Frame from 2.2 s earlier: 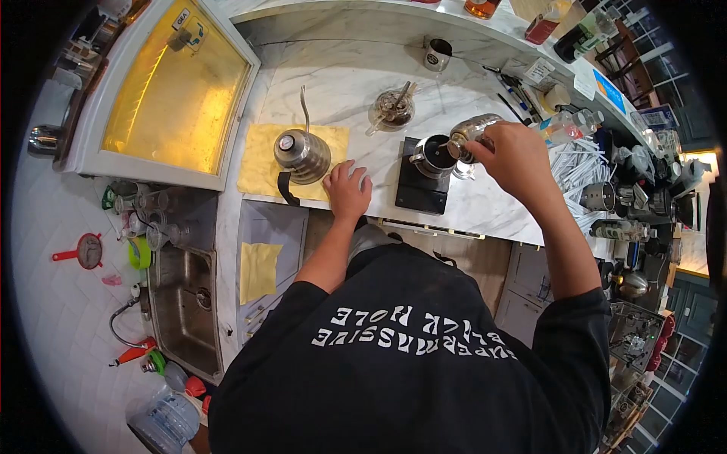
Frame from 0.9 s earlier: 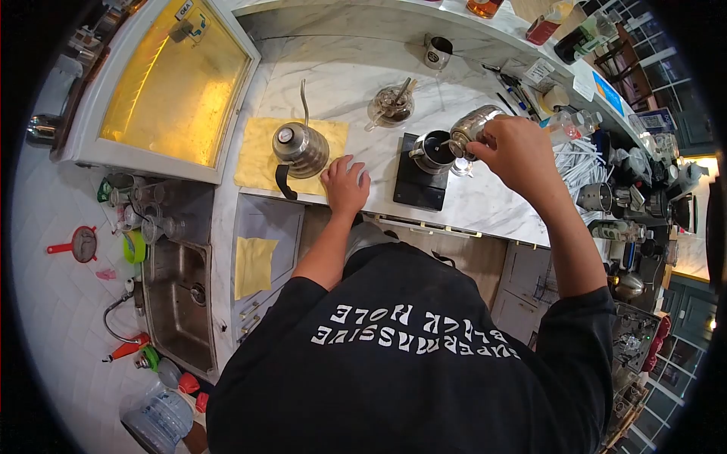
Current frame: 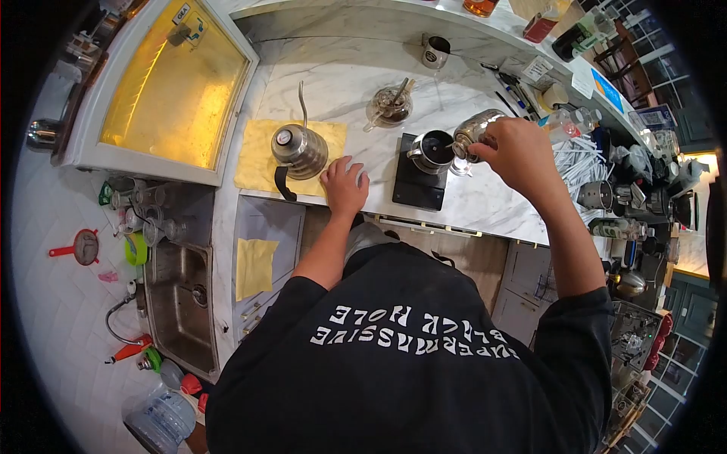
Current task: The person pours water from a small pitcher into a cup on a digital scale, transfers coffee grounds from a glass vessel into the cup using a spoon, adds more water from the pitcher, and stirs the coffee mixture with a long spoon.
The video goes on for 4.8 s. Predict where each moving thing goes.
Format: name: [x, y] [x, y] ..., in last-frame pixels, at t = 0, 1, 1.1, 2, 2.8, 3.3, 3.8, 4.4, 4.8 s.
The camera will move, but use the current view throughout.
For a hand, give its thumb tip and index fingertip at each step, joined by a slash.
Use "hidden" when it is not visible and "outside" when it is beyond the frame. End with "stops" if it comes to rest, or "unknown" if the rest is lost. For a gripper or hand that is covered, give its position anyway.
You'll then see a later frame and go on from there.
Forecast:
small steel gooseneck pitcher: [476, 132] [474, 127] [486, 137] [341, 179] [256, 146] stops
left hand: [363, 176]/[361, 167] [364, 175]/[361, 167] [364, 175]/[361, 167] [286, 241]/[282, 233] [223, 249]/[221, 243] [230, 229]/[226, 221] [316, 185]/[312, 172] [375, 154]/[370, 146] [378, 148]/[373, 141]
right hand: [476, 150]/[496, 149] [476, 148]/[495, 145] [487, 149]/[509, 152] [371, 192]/[364, 206] [255, 158]/[253, 164] [260, 189]/[261, 182] [455, 96]/[448, 94] [485, 56]/[477, 54] [497, 64]/[494, 63]

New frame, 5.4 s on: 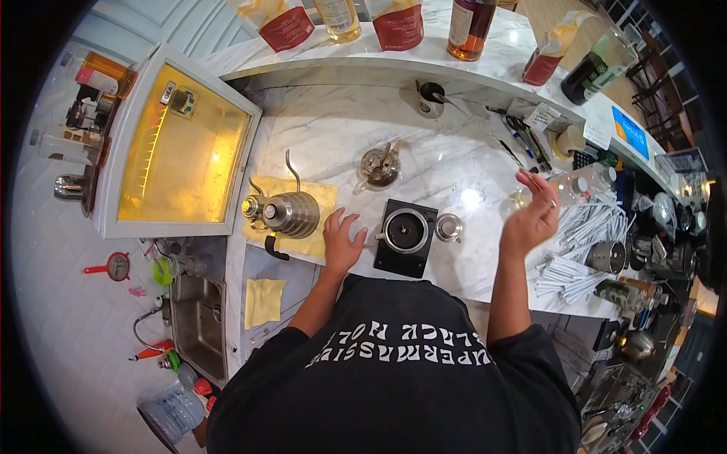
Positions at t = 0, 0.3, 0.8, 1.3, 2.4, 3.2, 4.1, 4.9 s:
long metal bar spoon: [483, 134] [474, 220] [438, 280] [432, 281] [423, 284] [423, 282] [417, 286] [425, 284]
left hand: [364, 231]/[356, 216] [366, 240]/[360, 220] [364, 242]/[358, 221] stops
right hand: [547, 189]/[533, 175] [546, 300]/[532, 278] [461, 334]/[455, 322] [440, 330]/[437, 325] [425, 327]/[421, 325] [427, 329]/[423, 328] [417, 330]/[415, 330] [424, 328]/[419, 327]

